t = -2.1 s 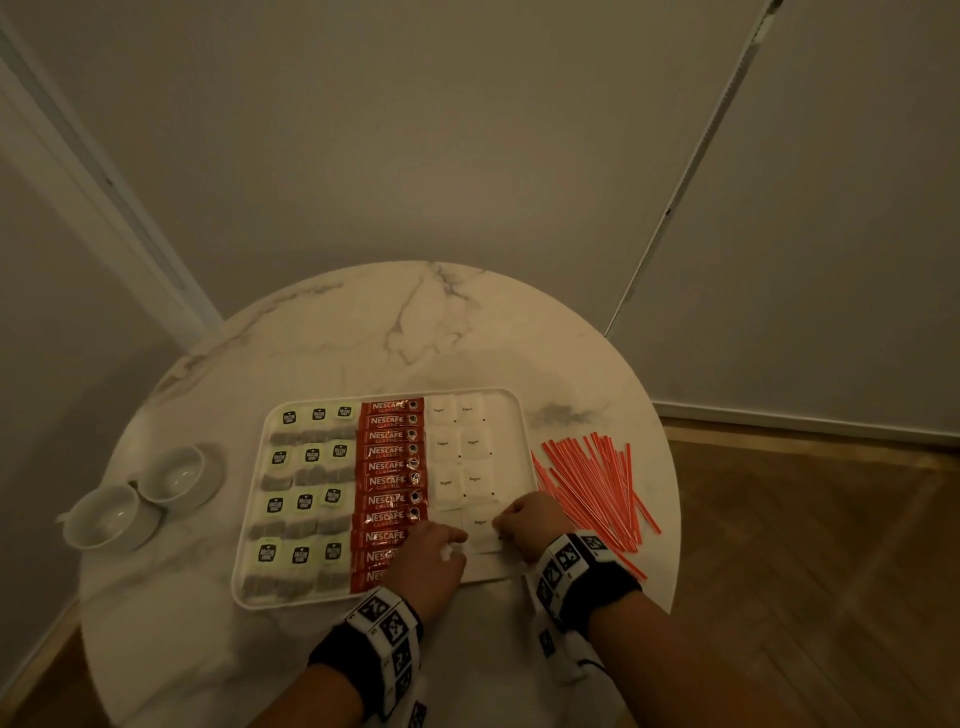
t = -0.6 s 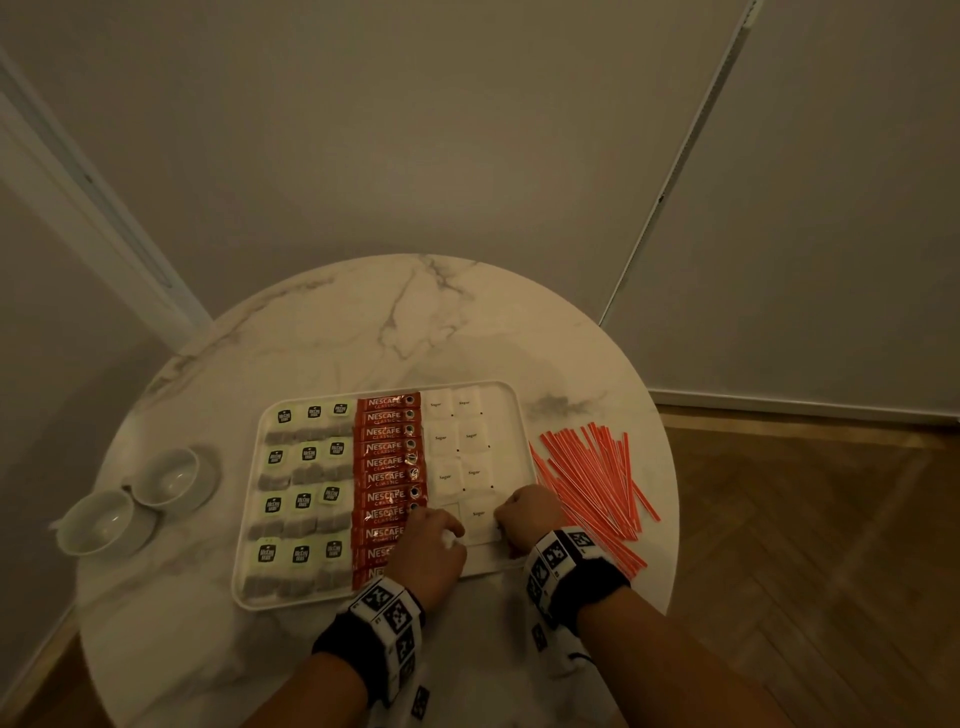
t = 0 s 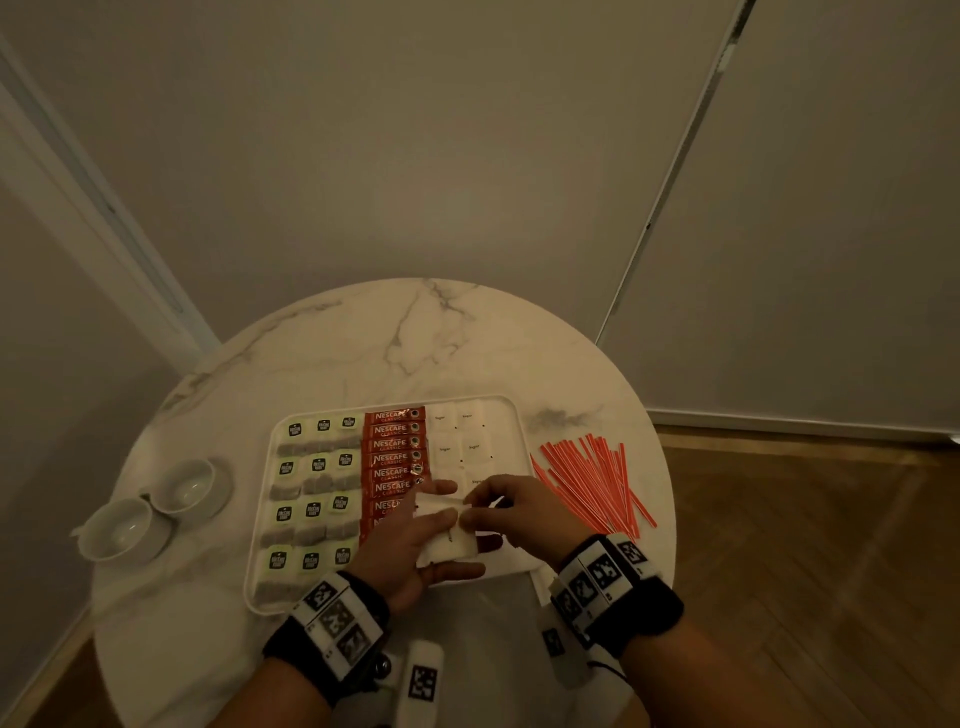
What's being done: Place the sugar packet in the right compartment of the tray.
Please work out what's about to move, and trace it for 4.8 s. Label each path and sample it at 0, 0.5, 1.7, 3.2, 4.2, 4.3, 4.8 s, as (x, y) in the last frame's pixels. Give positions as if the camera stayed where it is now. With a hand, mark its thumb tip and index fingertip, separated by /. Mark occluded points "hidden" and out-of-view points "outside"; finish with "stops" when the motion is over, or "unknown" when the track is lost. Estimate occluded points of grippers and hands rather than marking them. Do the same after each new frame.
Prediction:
white sugar packet: (435, 515) (428, 511) (403, 518) (447, 574) hidden hidden hidden
left hand: (456, 510)/(463, 486) (443, 504)/(454, 485) (443, 522)/(439, 511) (454, 568)/(466, 555) (463, 575)/(460, 548) stops
right hand: (464, 515)/(465, 509) (469, 507)/(466, 510) (475, 525)/(472, 513) (491, 475)/(496, 473) (488, 548)/(475, 515) stops

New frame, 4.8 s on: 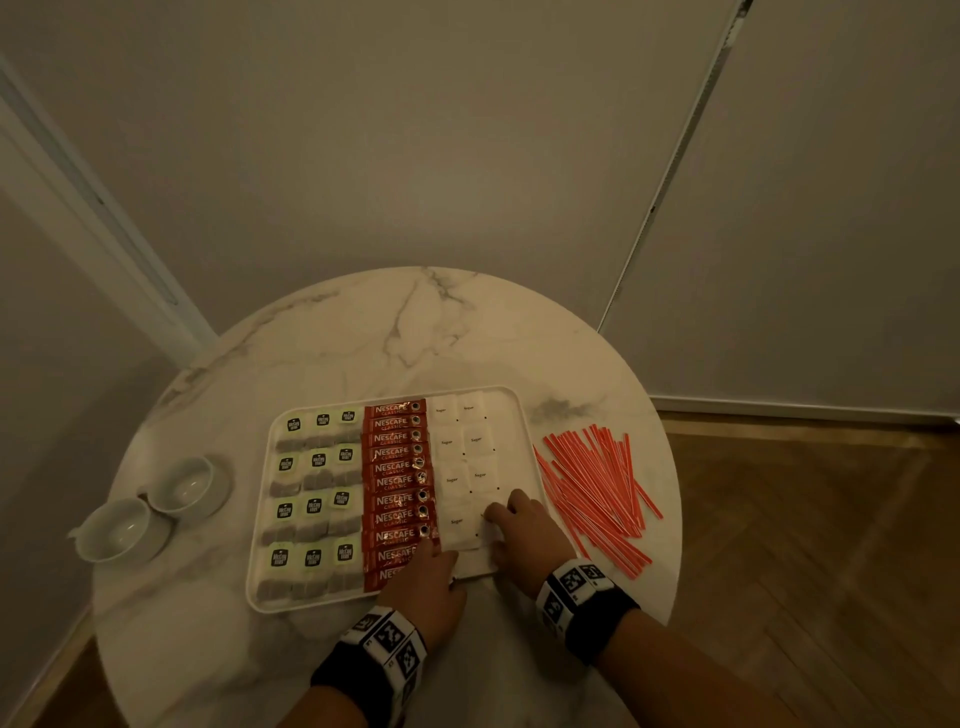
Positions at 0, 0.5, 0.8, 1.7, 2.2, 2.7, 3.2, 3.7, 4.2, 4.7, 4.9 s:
white sugar packet: hidden (553, 580) (561, 582) (490, 579) (473, 561) (462, 545) stops
white sugar packet: hidden (439, 581) (448, 600) (440, 588) (419, 591) (408, 579) (422, 581) (471, 513) (485, 524) stops
left hand: (465, 570)/(459, 542) (451, 574)/(459, 559) (452, 596)/(484, 592) (484, 573)/(483, 572) (451, 579)/(458, 580) (432, 577)/(441, 574) (425, 552)/(431, 552) (465, 509)/(471, 501) (470, 516)/(484, 508) (479, 520)/(492, 509) (490, 519)/(491, 516)
right hand: (491, 539)/(483, 507) (553, 570)/(567, 554) (543, 594)/(567, 546) (505, 574)/(505, 575) (493, 563)/(499, 540) (482, 540)/(482, 531) (495, 521)/(493, 515) (485, 524)/(485, 511) (500, 491)/(482, 490) (500, 529)/(487, 510) (495, 516)/(492, 518)

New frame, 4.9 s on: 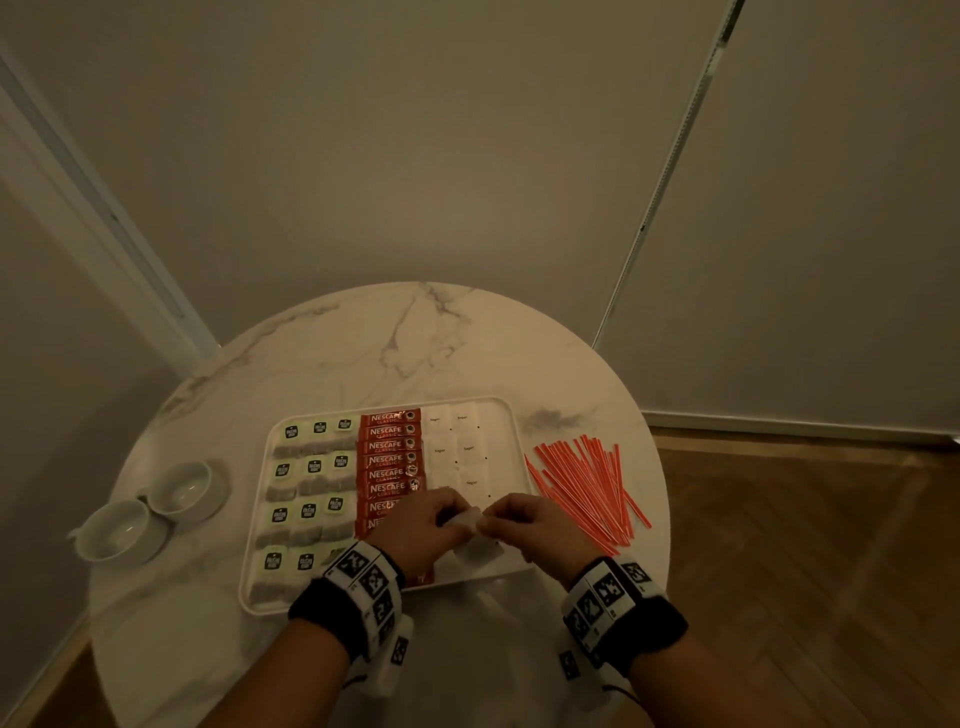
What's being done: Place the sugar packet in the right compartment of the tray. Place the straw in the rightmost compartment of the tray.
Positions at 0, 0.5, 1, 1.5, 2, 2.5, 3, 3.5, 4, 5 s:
white sugar packet: (470, 522) (485, 542) stops
bunch of red straws: (594, 485) (594, 485) (594, 485) (594, 485) (594, 485) (594, 485) (594, 485) (591, 475) (579, 479) (593, 465)
left hand: (477, 522)/(479, 519) (453, 549)/(463, 542) (449, 547)/(455, 544) (452, 551)/(458, 548) (448, 554)/(457, 548) (445, 555)/(454, 551) (448, 559)/(454, 552) (452, 568)/(455, 574) (508, 618)/(521, 613) (528, 562)/(546, 566)
right hand: (483, 519)/(479, 521) (503, 557)/(500, 552) (511, 554)/(513, 538) (510, 553)/(504, 545) (511, 553)/(498, 536) (507, 548)/(502, 534) (510, 549)/(505, 541) (540, 507)/(565, 480) (563, 500)/(611, 459) (601, 463)/(599, 473)

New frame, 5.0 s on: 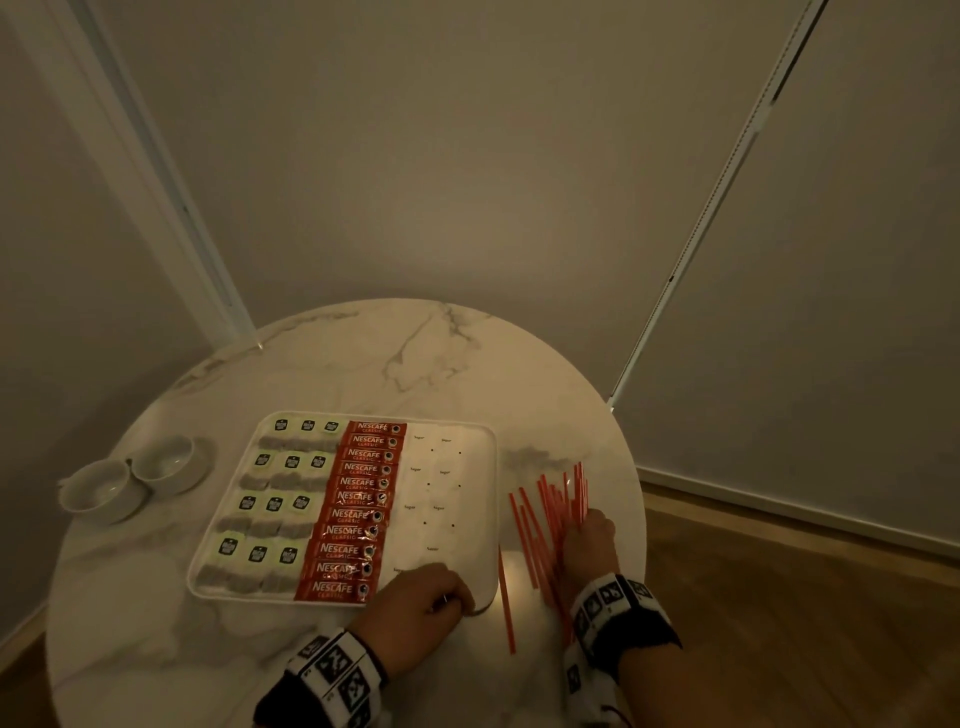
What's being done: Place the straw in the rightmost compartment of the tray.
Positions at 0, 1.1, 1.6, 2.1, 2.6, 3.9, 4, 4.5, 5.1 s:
bunch of red straws: (573, 515) (449, 487) (489, 494) (477, 459) (475, 462) (477, 469) stops
bunch of red straws: (537, 543) (537, 543) (537, 543) (537, 543) (537, 543) (537, 543) (537, 543) (532, 491) (518, 531)
single red straw: (506, 600) (506, 600) (506, 600) (506, 600) (506, 600) (506, 600) (506, 600) (501, 585) (507, 655)
left hand: (463, 602)/(477, 610) (394, 504)/(444, 516) (404, 503)/(412, 509) (403, 490)/(410, 497) (403, 503)/(413, 505) (474, 519)/(485, 516) (477, 520)/(487, 525) (512, 637)/(513, 621) (483, 640)/(482, 628)
right hand: (576, 514)/(574, 524) (406, 510)/(410, 516) (462, 521)/(477, 513) (472, 470)/(500, 462) (477, 468)/(477, 475) (471, 501)/(489, 482) (491, 496)/(510, 484) (540, 533)/(557, 518) (543, 559)/(550, 546)

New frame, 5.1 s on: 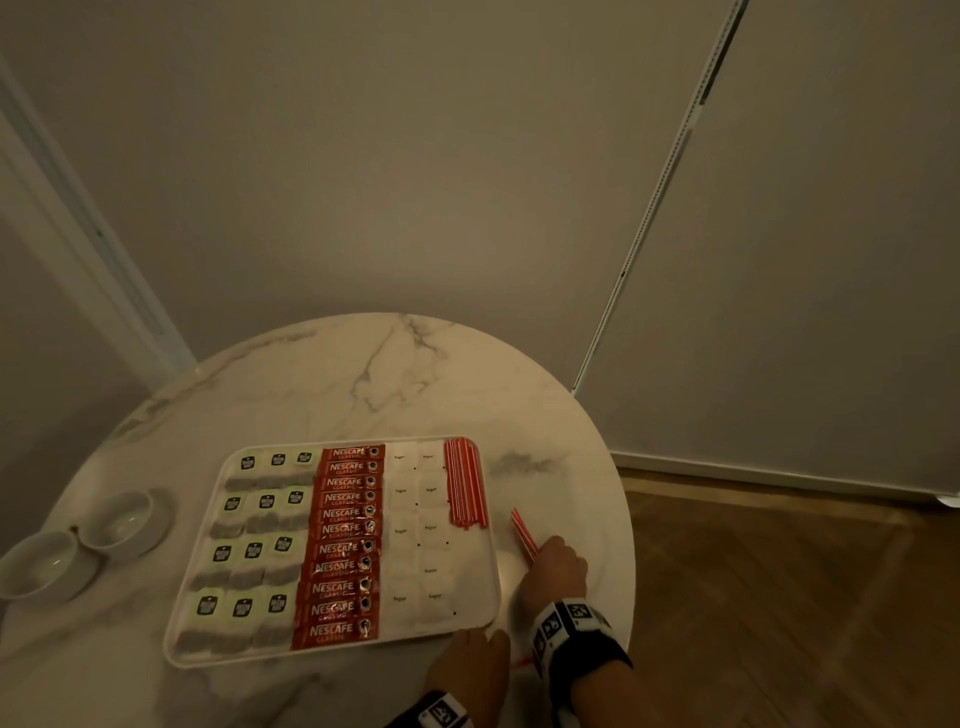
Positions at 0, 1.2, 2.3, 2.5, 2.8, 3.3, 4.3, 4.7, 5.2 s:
bunch of red straws: (533, 546) (575, 554) (615, 559) (577, 550) (570, 567) (576, 576) (461, 546) (404, 530) (442, 530)
single red straw: (519, 663) (482, 628) (545, 672) (533, 606) hidden hidden hidden hidden hidden
single red straw: hidden outside outside outside outside outside (416, 594) hidden hidden
left hand: (495, 654)/(490, 641) (470, 663)/(468, 660) (537, 661)/(521, 647) (518, 628)/(508, 629) (523, 718)/(509, 692) (526, 702)/(501, 688) (467, 547)/(486, 529) (433, 511)/(460, 510) (451, 489)/(467, 514)
right hand: (541, 563)/(545, 548) (568, 540)/(561, 545) (597, 536)/(591, 540) (563, 537)/(560, 545) (556, 566)/(555, 574) (561, 576)/(559, 581) (467, 534)/(467, 534) (421, 545)/(418, 515) (514, 515)/(464, 521)

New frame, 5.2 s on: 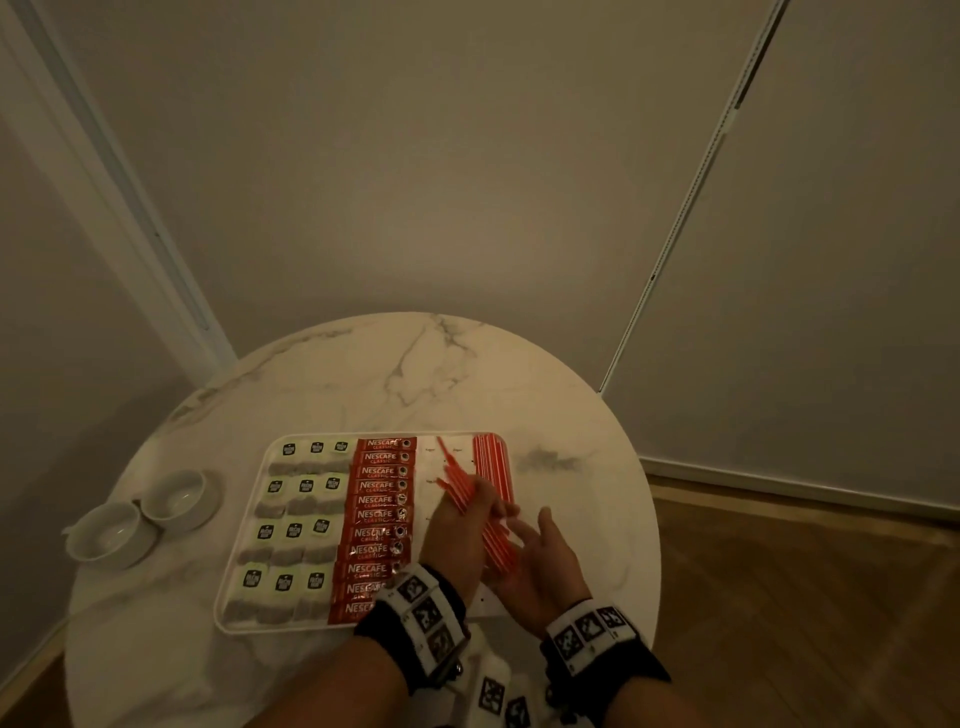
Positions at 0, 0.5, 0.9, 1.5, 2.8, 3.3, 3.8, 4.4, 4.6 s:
white tray of drink sachets: (372, 528) (372, 528) (372, 528) (372, 528) (372, 528) (381, 528) (380, 544) (380, 604) (378, 606)
bunch of red straws: (477, 513) (480, 522) (515, 563) (504, 558) (503, 560) (499, 572) stops
left hand: (485, 477)/(499, 501) (505, 525)/(516, 536) (496, 545)/(487, 532) (480, 615)/(483, 620) (503, 630)/(509, 634) (236, 521)/(248, 525) (233, 557)/(228, 581) (207, 624)/(212, 642) (196, 624)/(203, 646)
right hand: (543, 507)/(494, 510) (475, 578)/(468, 544) (512, 593)/(505, 603) (499, 577)/(521, 576) (488, 620)/(514, 562) (527, 535)/(527, 533) (527, 551)/(514, 550) (536, 607)/(527, 609) (536, 606)/(533, 602)

